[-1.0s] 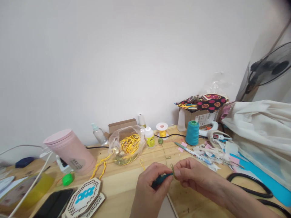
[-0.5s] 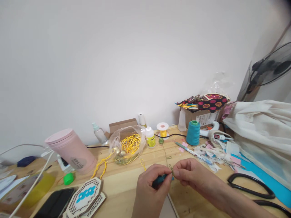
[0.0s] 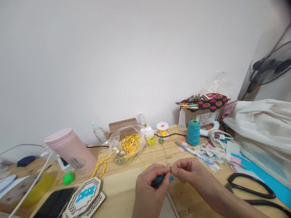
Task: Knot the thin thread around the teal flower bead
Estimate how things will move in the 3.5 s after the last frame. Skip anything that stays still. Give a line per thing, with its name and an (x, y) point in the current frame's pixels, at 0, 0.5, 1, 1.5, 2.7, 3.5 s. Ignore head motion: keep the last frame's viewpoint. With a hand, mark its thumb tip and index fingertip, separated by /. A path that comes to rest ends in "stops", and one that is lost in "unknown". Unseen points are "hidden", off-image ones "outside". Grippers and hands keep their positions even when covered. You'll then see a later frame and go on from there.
right hand: (169, 171)/(174, 178) (172, 171)/(177, 179) (170, 168)/(172, 177) (174, 171)/(175, 177) stops

